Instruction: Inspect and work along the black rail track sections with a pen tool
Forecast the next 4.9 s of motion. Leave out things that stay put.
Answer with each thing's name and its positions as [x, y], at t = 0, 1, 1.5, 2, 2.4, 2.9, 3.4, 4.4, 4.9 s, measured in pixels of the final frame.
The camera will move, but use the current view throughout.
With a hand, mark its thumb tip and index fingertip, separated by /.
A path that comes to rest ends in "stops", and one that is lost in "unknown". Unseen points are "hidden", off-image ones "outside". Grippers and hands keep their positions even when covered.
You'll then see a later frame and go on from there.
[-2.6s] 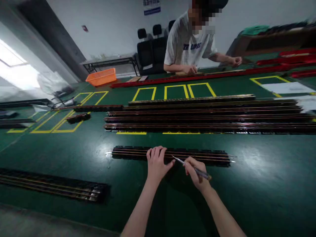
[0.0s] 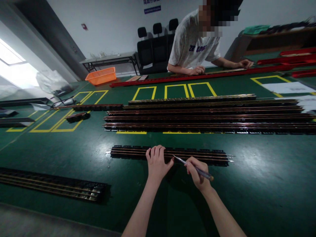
short black rail track section: [169, 155] [169, 155] [166, 155] [165, 155] [164, 155] [164, 155] [164, 155] [162, 154] [160, 155]
left hand: [171, 156]/[166, 150] [171, 157]/[166, 150] [168, 156]/[164, 149] [166, 156]/[164, 150] [166, 156]/[164, 150] [166, 156]/[163, 150] [166, 155]/[164, 150] [164, 155]/[164, 149] [162, 156]/[166, 150]

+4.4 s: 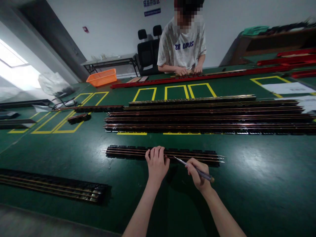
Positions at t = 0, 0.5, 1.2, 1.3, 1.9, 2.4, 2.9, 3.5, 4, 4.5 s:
short black rail track section: [162, 155] [161, 156] [161, 155] [161, 155] [158, 155] [156, 155] [155, 155] [153, 154] stops
left hand: [165, 156]/[165, 149] [162, 157]/[166, 150] [172, 158]/[167, 150] [173, 158]/[167, 150] [172, 158]/[165, 150] [169, 157]/[165, 149] [169, 157]/[166, 149] [167, 157]/[166, 150] stops

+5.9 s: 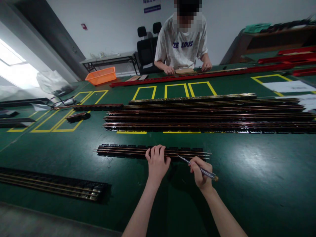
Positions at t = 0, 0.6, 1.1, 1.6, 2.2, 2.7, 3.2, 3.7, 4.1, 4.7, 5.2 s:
left hand: [165, 155]/[165, 149] [165, 155]/[165, 149] [164, 155]/[165, 149] [163, 156]/[166, 149] [163, 155]/[167, 149] [162, 156]/[166, 149] [162, 155]/[166, 149] [166, 158]/[166, 149] [168, 158]/[167, 149] [171, 158]/[167, 149] [171, 157]/[167, 149]

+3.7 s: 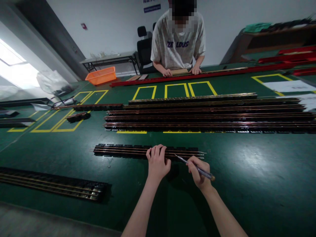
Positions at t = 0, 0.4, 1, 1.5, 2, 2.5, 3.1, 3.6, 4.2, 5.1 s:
short black rail track section: [147, 152] [147, 152] [147, 152] [147, 152] [144, 152] [142, 152] [142, 151] [141, 151] [141, 151] [138, 151]

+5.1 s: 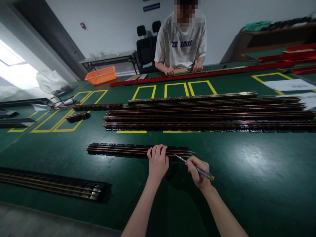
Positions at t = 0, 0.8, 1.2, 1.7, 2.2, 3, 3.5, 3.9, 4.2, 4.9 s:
short black rail track section: [138, 151] [134, 151] [134, 151] [134, 151] [134, 151] [131, 150] stops
gray metal pen tool: [196, 167] [198, 167] [199, 168] [201, 168] [201, 168] [201, 168] [200, 167] [200, 167] [201, 167] [213, 166]
right hand: [188, 161]/[187, 169] [191, 161]/[190, 170] [193, 161]/[191, 170] [195, 161]/[192, 170] [194, 161]/[191, 170] [194, 161]/[192, 170] [193, 161]/[191, 169] [194, 160]/[191, 169] [194, 160]/[192, 169] [208, 158]/[202, 163]

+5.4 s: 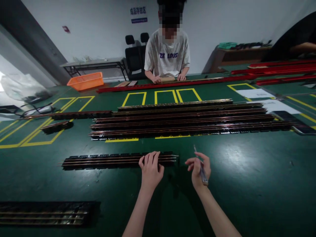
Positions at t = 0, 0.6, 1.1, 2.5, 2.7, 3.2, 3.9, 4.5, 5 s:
short black rail track section: [118, 161] [119, 162] [125, 163] [167, 160] [169, 160] [186, 159] [201, 160] [209, 160] [214, 160]
gray metal pen tool: [201, 168] [179, 167] [176, 165] [187, 160] [180, 163] [185, 161] [187, 160] [183, 162] [193, 161]
left hand: [158, 163]/[160, 153] [162, 165]/[165, 152] [162, 166]/[168, 155] [148, 163]/[152, 154] [151, 163]/[155, 155] [157, 163]/[160, 151] [159, 164]/[161, 153] [150, 164]/[152, 154] [161, 167]/[159, 152]
right hand: [195, 158]/[194, 154] [172, 163]/[171, 165] [174, 164]/[171, 165] [185, 164]/[183, 161] [178, 164]/[177, 164] [183, 163]/[181, 161] [184, 164]/[183, 162] [181, 164]/[180, 163] [189, 165]/[189, 160]

